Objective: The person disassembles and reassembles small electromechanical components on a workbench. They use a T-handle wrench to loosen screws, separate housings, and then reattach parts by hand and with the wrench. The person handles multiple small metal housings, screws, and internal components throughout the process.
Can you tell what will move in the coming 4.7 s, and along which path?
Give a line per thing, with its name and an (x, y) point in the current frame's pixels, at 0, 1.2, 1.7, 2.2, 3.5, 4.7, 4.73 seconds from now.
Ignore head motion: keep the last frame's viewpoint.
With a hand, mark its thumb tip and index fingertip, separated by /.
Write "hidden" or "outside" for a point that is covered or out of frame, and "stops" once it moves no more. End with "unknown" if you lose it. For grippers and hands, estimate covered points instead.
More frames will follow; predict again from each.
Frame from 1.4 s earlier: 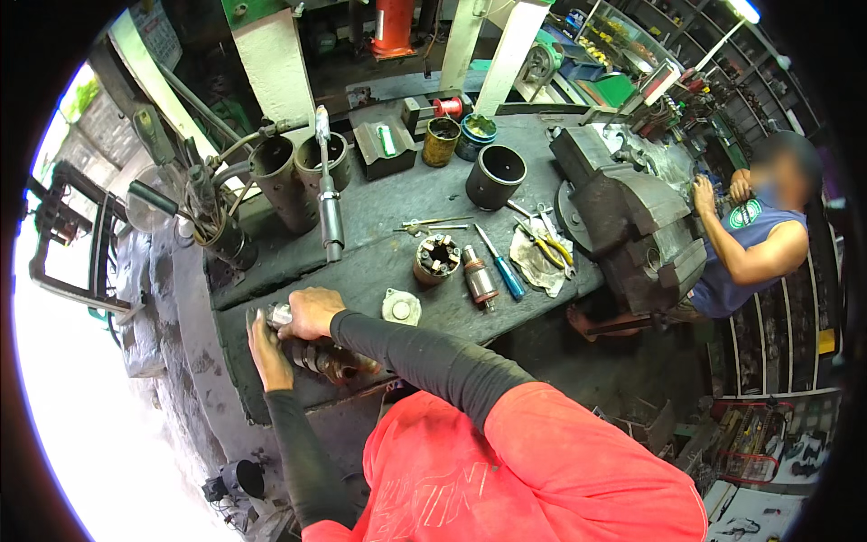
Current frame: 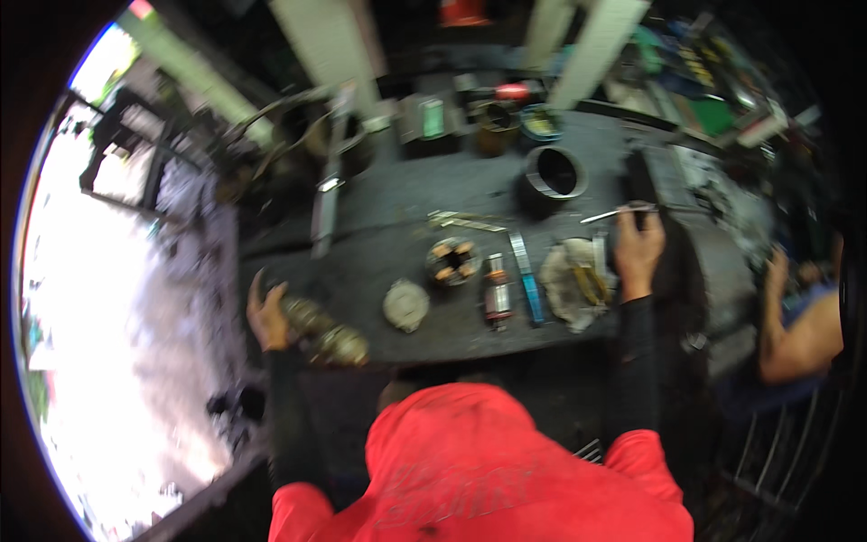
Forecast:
Y-shaped socket wrench: (623, 210) (328, 345) (330, 343) (331, 329) (339, 345) stops
cast metal starter drive housing: (339, 347) (348, 328) (344, 332) (347, 323) (340, 352) stops
left hand: (283, 287)/(268, 269) (326, 343)/(330, 282) (331, 349)/(331, 291) (330, 339)/(334, 293) (328, 361)/(330, 318) (328, 364)/(330, 330) (327, 362)/(328, 329)
right hand: (625, 207)/(628, 208) (360, 328)/(355, 332) (356, 332)/(358, 332) (337, 319)/(359, 326) (359, 334)/(355, 340) (360, 337)/(365, 352) (355, 330)/(365, 340)

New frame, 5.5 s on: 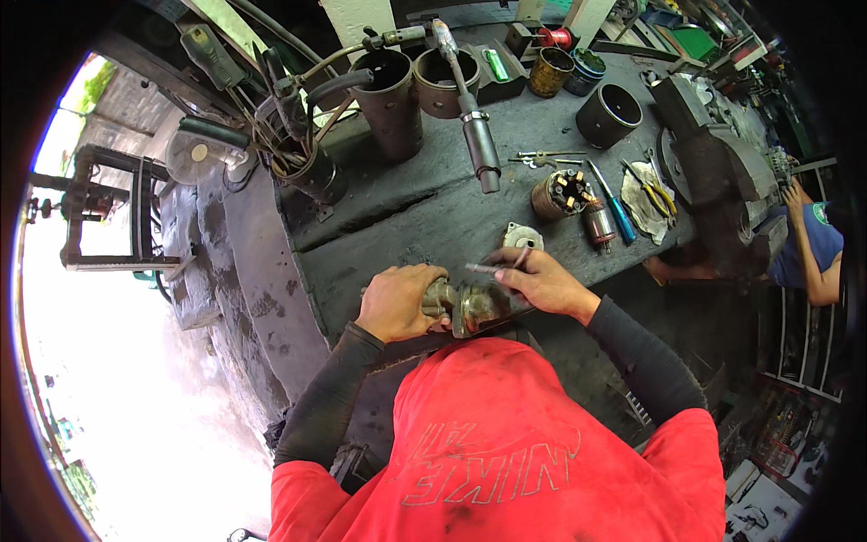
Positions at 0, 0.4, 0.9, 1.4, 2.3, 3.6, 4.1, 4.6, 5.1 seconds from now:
Y-shaped socket wrench: (512, 268) (497, 288) (499, 293) (499, 288) (500, 286) (495, 293) (495, 293) (492, 294) (469, 287)
silver cylindrical solenoid: (375, 293) (375, 299) (375, 301) (377, 303) (389, 307) (383, 308) stops
left hand: (447, 322)/(442, 277) (445, 325)/(446, 284) (452, 329)/(451, 285) (453, 327)/(447, 283) (473, 298)/(473, 287) (466, 300)/(461, 287) (464, 297)/(456, 287) (458, 295)/(450, 285) (455, 294)/(449, 281)
right hand: (499, 277)/(486, 265) (486, 275)/(481, 290) (489, 299)/(461, 280) (487, 290)/(483, 297) (514, 284)/(511, 267) (521, 292)/(494, 268) (516, 307)/(493, 300) (485, 300)/(470, 282) (488, 307)/(462, 282)

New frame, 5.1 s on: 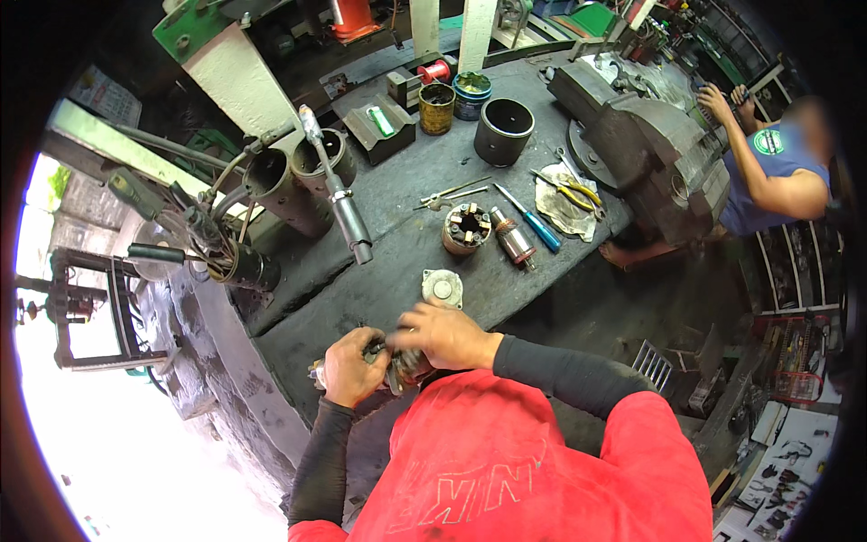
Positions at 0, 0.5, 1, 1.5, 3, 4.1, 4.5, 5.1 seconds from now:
Y-shaped socket wrench: (393, 341) (396, 346) (409, 290) (396, 270) (400, 272) (424, 362) (418, 356) (418, 364)
left hand: (387, 349)/(380, 339) (385, 351)/(379, 341) (381, 346)/(369, 342) (392, 351)/(368, 321) (400, 385)/(377, 339) (401, 373)/(397, 352) (396, 374)/(392, 358) (394, 372)/(386, 356)
right hand: (421, 354)/(390, 337) (422, 362)/(409, 351) (416, 303)/(412, 301) (383, 328)/(387, 321) (411, 275)/(393, 270) (430, 353)/(409, 346) (416, 362)/(402, 356) (425, 361)/(403, 353)

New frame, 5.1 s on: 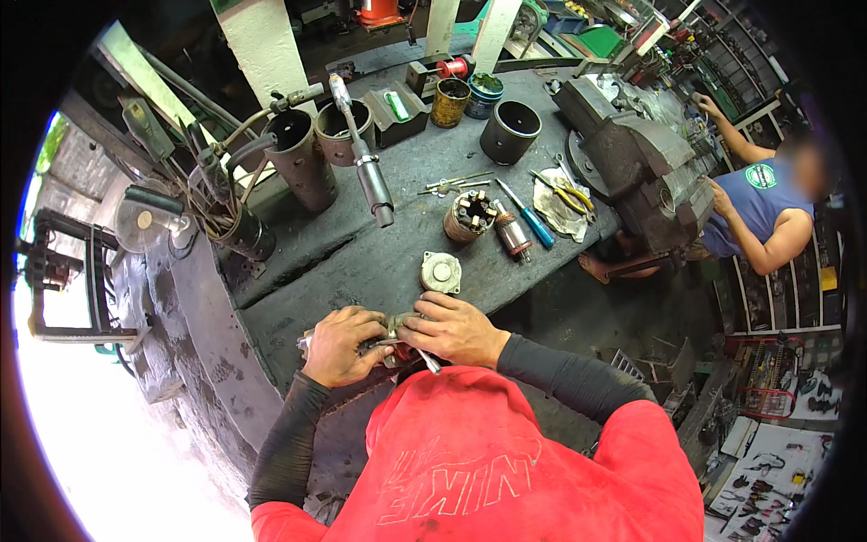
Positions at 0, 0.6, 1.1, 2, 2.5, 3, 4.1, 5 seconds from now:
Y-shaped socket wrench: (415, 344) (412, 336) (413, 335) (415, 337) (417, 337) (421, 340) (386, 260) (385, 252)
cast metal starter drive housing: (401, 339) (402, 342) (402, 338) (403, 340) (400, 343) (399, 344) (405, 337) (367, 340)
left hand: (389, 350)/(382, 334) (388, 350)/(384, 334) (388, 348)/(382, 332) (392, 353)/(385, 336) (390, 352)/(386, 335) (388, 352)/(385, 334) (381, 353)/(383, 329) (369, 366)/(358, 309)
right hand: (422, 341)/(401, 331) (426, 331)/(409, 316) (417, 340)/(419, 307) (431, 326)/(412, 308) (423, 345)/(410, 342) (424, 349)/(412, 349) (393, 268)/(390, 267) (369, 351)/(375, 340)

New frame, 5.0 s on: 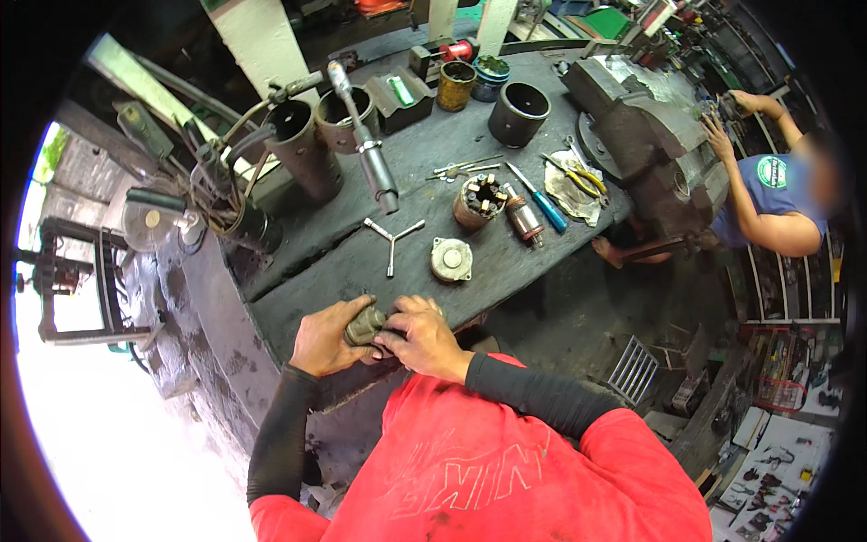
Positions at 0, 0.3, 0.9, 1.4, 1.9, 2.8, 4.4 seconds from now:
cast metal starter drive housing: (377, 329) (385, 325) (383, 324) (400, 309) (405, 290) (393, 298) (392, 295)
left hand: (380, 356)/(367, 298) (384, 357)/(369, 304) (382, 354)/(367, 304) (396, 344)/(382, 300) (400, 335)/(388, 282) (391, 317)/(390, 281) (391, 317)/(385, 277)
right hand: (379, 341)/(385, 330) (390, 343)/(398, 331) (395, 338)/(398, 309) (413, 314)/(413, 280) (408, 307)/(411, 268) (395, 315)/(391, 296) (392, 303)/(383, 293)

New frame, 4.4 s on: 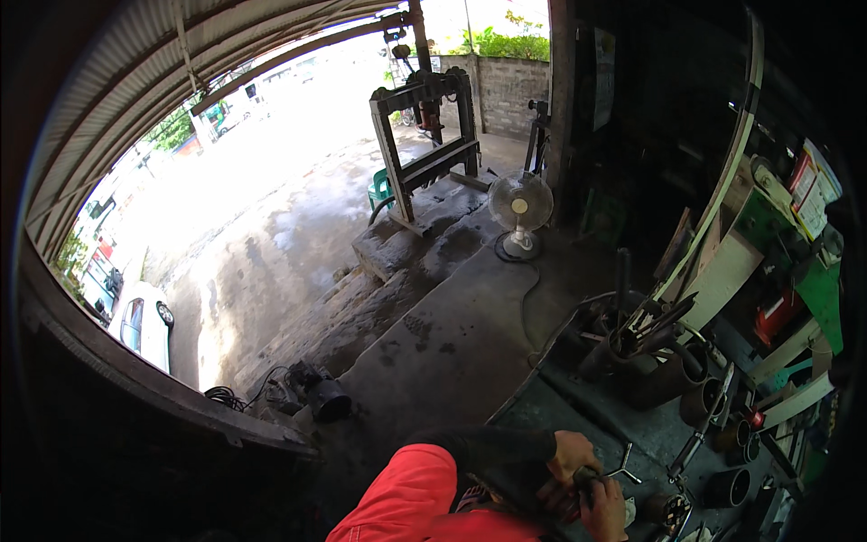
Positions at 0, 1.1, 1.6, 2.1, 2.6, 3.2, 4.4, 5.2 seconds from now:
cast metal starter drive housing: (588, 488) (573, 483) (572, 482) (572, 482) (571, 487) (567, 493) (587, 518) (574, 515)
silver cylindrical solenoid: hidden (556, 463) (554, 463) (554, 463) (549, 464) (530, 454) stops
round dark gear and shaft assembly: hidden (544, 499) (544, 497) (544, 496) (543, 497) (544, 492) (564, 502) (548, 502)
left hand: (569, 494)/(594, 475) (543, 492)/(581, 461) (545, 492)/(571, 461) (551, 491)/(569, 460) (545, 490)/(562, 462) (533, 469)/(540, 436) (546, 530)/(582, 485) (539, 522)/(566, 487)
right hand: (584, 492)/(590, 482) (576, 499)/(583, 487) (574, 493)/(579, 483) (575, 495)/(580, 483) (558, 495)/(582, 468) (556, 503)/(580, 476) (579, 526)/(606, 499) (570, 534)/(591, 500)

